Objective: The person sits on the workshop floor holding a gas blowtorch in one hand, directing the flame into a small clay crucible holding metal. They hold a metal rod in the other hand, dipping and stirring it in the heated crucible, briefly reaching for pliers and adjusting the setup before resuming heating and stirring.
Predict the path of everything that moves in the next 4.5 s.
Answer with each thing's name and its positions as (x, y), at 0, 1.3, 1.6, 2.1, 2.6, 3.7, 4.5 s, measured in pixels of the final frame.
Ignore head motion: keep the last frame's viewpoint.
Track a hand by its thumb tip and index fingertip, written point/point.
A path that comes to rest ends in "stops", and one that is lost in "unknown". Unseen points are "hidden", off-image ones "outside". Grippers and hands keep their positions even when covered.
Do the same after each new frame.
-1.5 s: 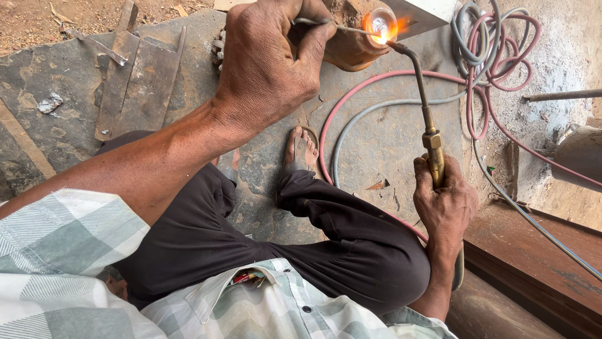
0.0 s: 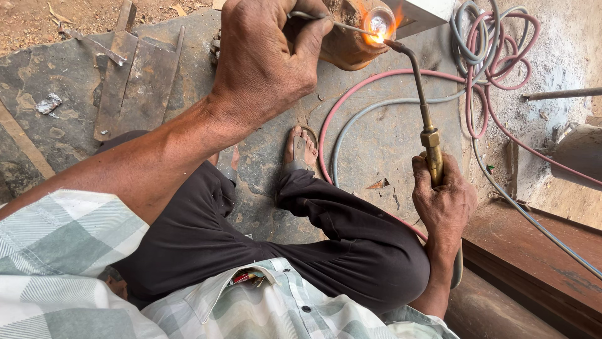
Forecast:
thin metal rod: (331, 23) (328, 12) stops
left hand: (320, 22)/(323, 24) (318, 14)/(298, 36) (314, 16)/(308, 24) (316, 10)/(293, 35) (316, 12)/(305, 27) (312, 9)/(302, 22) (314, 10)/(300, 28)

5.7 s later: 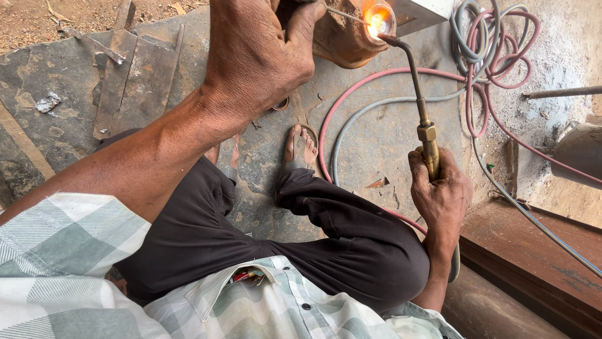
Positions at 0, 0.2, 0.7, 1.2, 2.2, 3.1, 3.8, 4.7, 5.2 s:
brass gas blowtorch: (426, 133) (426, 132) (426, 131) (426, 132) (427, 132) (426, 131) (446, 135) (366, 208) (346, 218)
left hand: (313, 9)/(307, 14) (316, 8)/(305, 13) (317, 8)/(304, 15) (313, 9)/(305, 13) (319, 7)/(308, 8) (314, 9)/(307, 13) outside/(298, 11) (404, 241)/(368, 222) unknown
right hand: (413, 154)/(421, 157) (413, 154)/(420, 158) (414, 153)/(421, 157) (413, 154)/(420, 157) (413, 152)/(420, 156) (413, 152)/(419, 155) (427, 157)/(434, 149) outside outside

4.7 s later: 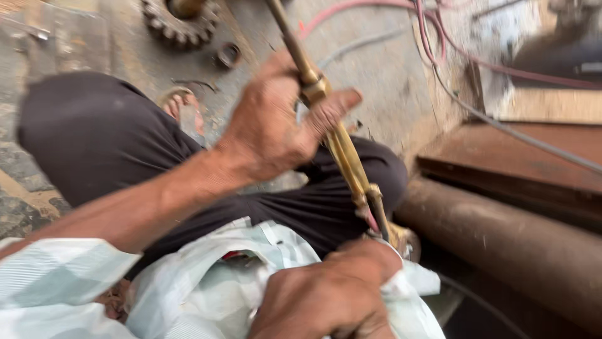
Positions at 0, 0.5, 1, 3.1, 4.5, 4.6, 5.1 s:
brass gas blowtorch: (316, 91) (305, 121) (298, 142) hidden outside outside (323, 17)
red-handled pliers: hidden hidden hidden hidden (161, 66) (183, 43) (206, 37)
black mobile phone: hidden (450, 304) (408, 258) hidden hidden hidden hidden
right hand: outside/(315, 321) (469, 320)/(465, 306) (398, 252)/(399, 256) (424, 43)/(420, 48) (350, 8)/outside (336, 23)/outside (321, 43)/(335, 18)

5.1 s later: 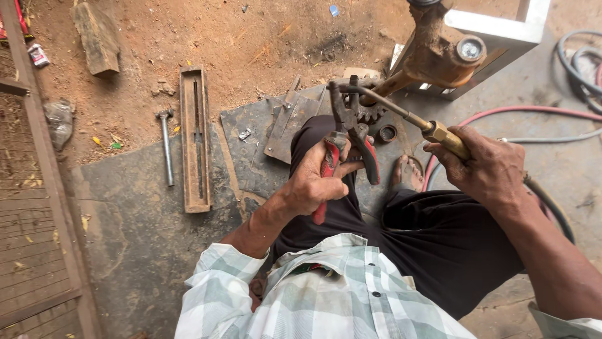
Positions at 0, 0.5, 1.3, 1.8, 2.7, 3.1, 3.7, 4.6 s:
brass gas blowtorch: (435, 133) (434, 135) (435, 130) (440, 135) (462, 143) (453, 148) (455, 159) (527, 146)
red-handled pliers: (345, 134) (332, 137) (338, 129) (352, 139) (362, 172) (363, 174) (374, 178) (271, 270)
left hand: (338, 187)/(357, 138) (338, 184)/(356, 154) (357, 185)/(361, 161) (372, 177)/(359, 172) (374, 192)/(365, 182) (373, 190)/(369, 176) (374, 195)/(377, 176) (261, 265)/(253, 257)
right hand: (430, 150)/(446, 134) (434, 153)/(445, 135) (434, 146)/(449, 133) (424, 149)/(454, 156) (429, 164)/(443, 161) (430, 165)/(442, 158) (439, 181)/(449, 175) (508, 154)/(524, 161)

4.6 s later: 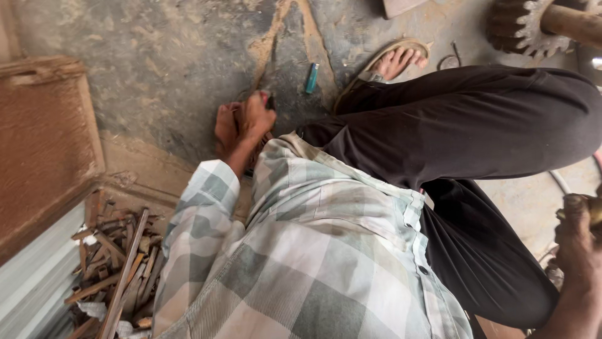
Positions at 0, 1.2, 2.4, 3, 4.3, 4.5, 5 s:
brass gas blowtorch: (591, 209) (562, 168) (446, 43) (446, 48) (573, 181) (572, 181) outside
red-handled pliers: (266, 100) (248, 117) (248, 117) (248, 117) hidden hidden hidden
teal lighter: (311, 78) outside hidden hidden outside outside outside
left hand: (273, 100)/(269, 84) outside (468, 29)/(445, 53) (470, 30)/(461, 39) outside outside outside
right hand: (571, 201)/(565, 212) (544, 180)/(528, 180) (430, 76)/(428, 71) (432, 44)/(441, 36) (543, 211)/(546, 227) (541, 213)/(545, 231) (580, 225)/(582, 217)

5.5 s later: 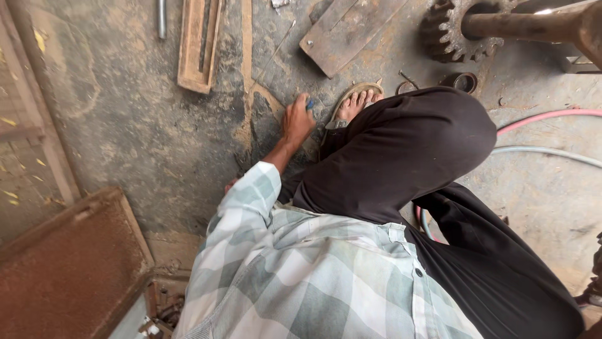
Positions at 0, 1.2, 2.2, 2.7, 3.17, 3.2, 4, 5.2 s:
thin metal rod: (277, 49) hidden outside outside outside outside outside hidden
left hand: (319, 99)/(315, 79) outside outside outside outside outside outside outside
right hand: (587, 237)/(589, 235) outside outside outside outside outside outside outside

